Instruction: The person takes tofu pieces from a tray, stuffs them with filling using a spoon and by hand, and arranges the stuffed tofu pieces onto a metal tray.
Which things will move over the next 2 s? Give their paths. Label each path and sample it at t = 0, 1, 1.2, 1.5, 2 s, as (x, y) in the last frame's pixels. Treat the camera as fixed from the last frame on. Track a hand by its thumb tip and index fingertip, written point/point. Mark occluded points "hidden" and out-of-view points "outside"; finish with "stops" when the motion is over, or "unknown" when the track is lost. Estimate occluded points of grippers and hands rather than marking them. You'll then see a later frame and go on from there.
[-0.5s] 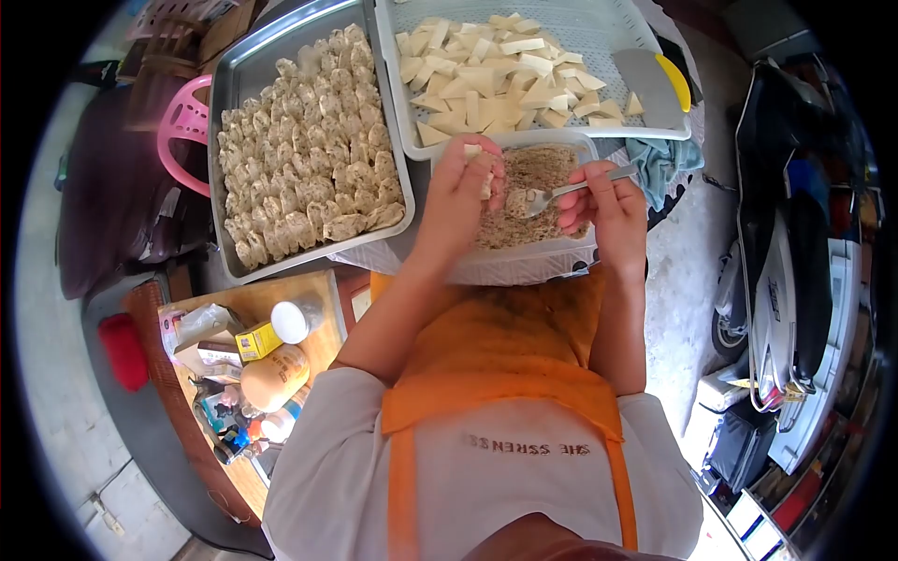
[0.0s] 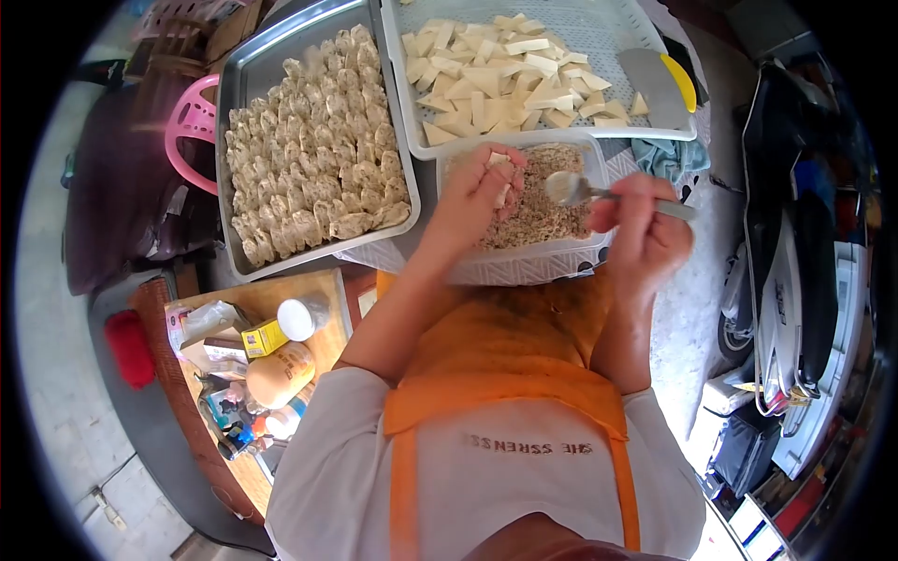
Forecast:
metal spoon: (606, 195) (552, 202) (556, 198) (562, 195) (570, 187)
left hand: (512, 168)/(524, 167) (475, 143)/(512, 160) (471, 139)/(511, 158) (464, 136)/(504, 160) (503, 168)/(499, 195)
right hand: (632, 180)/(614, 190) (554, 197)/(544, 196) (566, 189)/(556, 187) (583, 182)/(568, 183) (575, 180)/(569, 187)

